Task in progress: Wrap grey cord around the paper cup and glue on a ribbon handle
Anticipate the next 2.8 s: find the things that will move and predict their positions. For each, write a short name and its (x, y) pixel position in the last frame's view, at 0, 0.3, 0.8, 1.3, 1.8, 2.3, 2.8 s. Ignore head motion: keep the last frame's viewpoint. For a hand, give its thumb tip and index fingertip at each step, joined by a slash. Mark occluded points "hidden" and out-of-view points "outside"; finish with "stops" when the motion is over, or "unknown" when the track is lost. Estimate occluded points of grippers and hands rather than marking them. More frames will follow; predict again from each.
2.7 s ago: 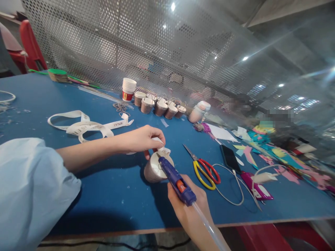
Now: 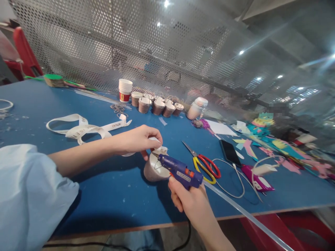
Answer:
blue hot glue gun: (181, 172) (179, 170) (178, 171) (186, 180) (182, 180) (173, 175) (178, 182)
short white ribbon strip: (153, 140) (153, 140) (152, 140) (153, 140) (149, 139) (148, 139) (145, 140)
left hand: (162, 147)/(162, 148) (161, 147)/(161, 148) (162, 147)/(160, 148) (163, 146)/(160, 148) (159, 147)/(156, 146) (159, 148)/(155, 146) (152, 152)/(152, 147)
right hand: (170, 175)/(175, 196) (169, 174)/(174, 190) (167, 174)/(172, 190) (174, 184)/(176, 202) (173, 185)/(174, 202) (166, 182)/(162, 197) (170, 187)/(164, 200)

